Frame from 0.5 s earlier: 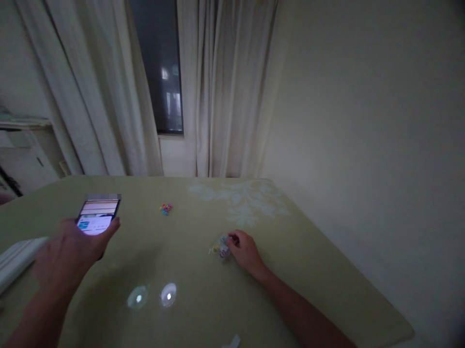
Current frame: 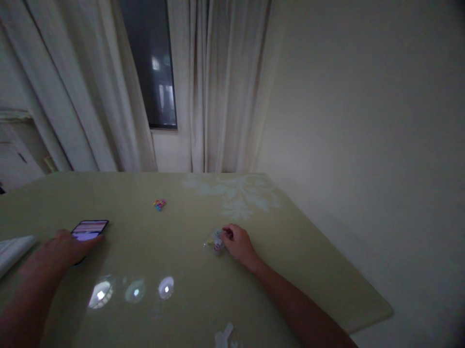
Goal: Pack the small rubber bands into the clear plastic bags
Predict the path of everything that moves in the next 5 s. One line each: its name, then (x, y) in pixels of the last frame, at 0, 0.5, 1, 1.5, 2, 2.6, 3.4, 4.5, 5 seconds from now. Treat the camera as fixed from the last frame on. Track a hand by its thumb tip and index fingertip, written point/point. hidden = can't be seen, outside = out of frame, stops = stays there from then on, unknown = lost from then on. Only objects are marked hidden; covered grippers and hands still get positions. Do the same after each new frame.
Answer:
black smartphone: (82, 228) (78, 239) (74, 250) stops
clear plastic bag with white label: (216, 243) (218, 243) (223, 243) (221, 238) (212, 232) (209, 232) (234, 219) (218, 232) (215, 236)
white paper scraps: (225, 337) (223, 339) (266, 258) (275, 232) stops
pile of pastel rubber bands: (216, 246) (217, 245) (219, 243) (220, 242) (209, 234) (205, 237) hidden (215, 283) (216, 281)
right hand: (223, 235)/(220, 232) (219, 331)/(202, 301) (264, 266)/(260, 248) (228, 225)/(226, 229) (216, 234)/(216, 230) (216, 238)/(215, 230) (238, 215)/(240, 218) (222, 227)/(222, 227) (221, 286)/(221, 271)

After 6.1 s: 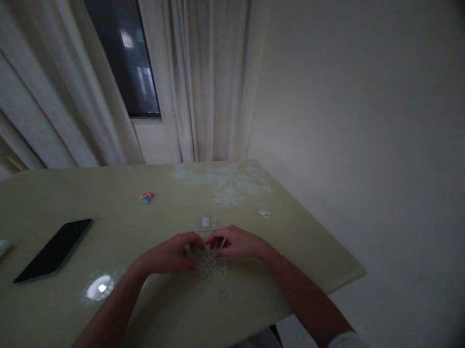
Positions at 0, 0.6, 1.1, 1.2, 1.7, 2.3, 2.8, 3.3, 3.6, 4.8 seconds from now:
left hand: (196, 263)/(202, 251) (204, 264)/(206, 254) (199, 267)/(205, 256) (197, 278)/(204, 256) (201, 260)/(209, 256) outside (172, 301)/(179, 299) (203, 250)/(209, 251) (200, 261)/(204, 261) (203, 257)/(205, 261)
right hand: (213, 259)/(206, 248) (211, 251)/(209, 252) (213, 254)/(210, 255) (213, 252)/(210, 254) (217, 266)/(212, 255) (221, 259)/(219, 253) (223, 298)/(223, 296) (217, 255)/(217, 253) (215, 263)/(211, 257) (215, 253)/(211, 253)

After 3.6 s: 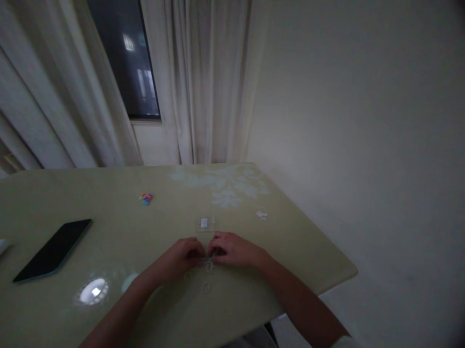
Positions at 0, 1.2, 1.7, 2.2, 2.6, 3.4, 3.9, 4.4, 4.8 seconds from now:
pile of pastel rubber bands: (207, 261) (214, 261) (217, 260) (215, 256) (211, 267) (215, 253) (213, 256) stops
left hand: (198, 262)/(202, 261) (201, 258)/(203, 261) (211, 285)/(215, 251) (207, 252)/(211, 254) (207, 287)/(210, 258) (206, 285)/(212, 251) (209, 250)/(212, 250) (207, 247)/(209, 246) (207, 249)/(209, 250)
right hand: (213, 264)/(209, 258) (213, 253)/(209, 253) (225, 270)/(215, 251) (222, 245)/(212, 248) (212, 261)/(211, 256) (217, 263)/(211, 242) (213, 247)/(209, 248) (214, 242)/(207, 242) (216, 245)/(208, 243)

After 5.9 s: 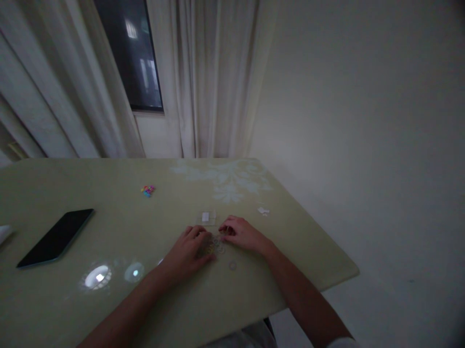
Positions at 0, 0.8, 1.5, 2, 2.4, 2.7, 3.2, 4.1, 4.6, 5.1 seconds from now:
pile of pastel rubber bands: (214, 245) (210, 248) (211, 254) stops
small bunch of bluish rubber bands: hidden hidden (210, 233) (207, 232) (207, 232) (201, 228) (200, 229) (201, 231) (206, 235) (201, 230)
left hand: (212, 254)/(215, 238) (206, 234)/(209, 235) (211, 233)/(209, 234) (206, 230)/(206, 229) (208, 233)/(207, 232) (204, 229)/(203, 227) (204, 228)/(201, 227) (204, 230)/(200, 229) (207, 235)/(206, 234) (203, 231)/(202, 227)
right hand: (220, 239)/(218, 233) (216, 234)/(207, 235) (211, 233)/(208, 231) (209, 234)/(211, 229) (208, 235)/(207, 232) (213, 238)/(213, 236) (218, 243)/(213, 240) (221, 242)/(216, 242) (212, 231)/(212, 229) (208, 234)/(207, 233)

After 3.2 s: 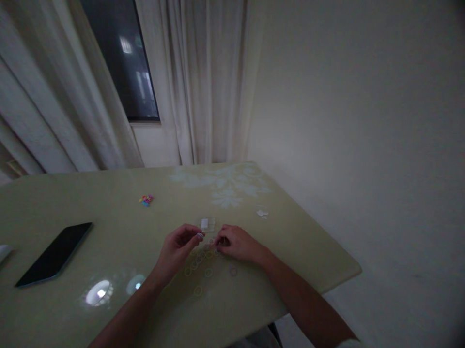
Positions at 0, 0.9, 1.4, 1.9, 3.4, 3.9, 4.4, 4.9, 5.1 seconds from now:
small bunch of bluish rubber bands: (200, 236) (201, 238) (206, 242) (200, 237) (202, 240) (201, 239) (197, 235) (202, 254) (202, 255)
left hand: (203, 235)/(201, 234) (203, 237)/(200, 236) (207, 242)/(206, 241) (203, 237)/(202, 234) (203, 239)/(201, 238) (205, 239)/(206, 236) (199, 235)/(198, 235) (200, 254)/(210, 253) (199, 255)/(210, 256)
right hand: (219, 249)/(214, 246) (222, 248)/(217, 248) (212, 237)/(212, 236) (208, 241)/(207, 240) (206, 240)/(204, 240) (204, 245)/(202, 240) (205, 254)/(202, 249) (220, 244)/(215, 245) (216, 247)/(211, 245)

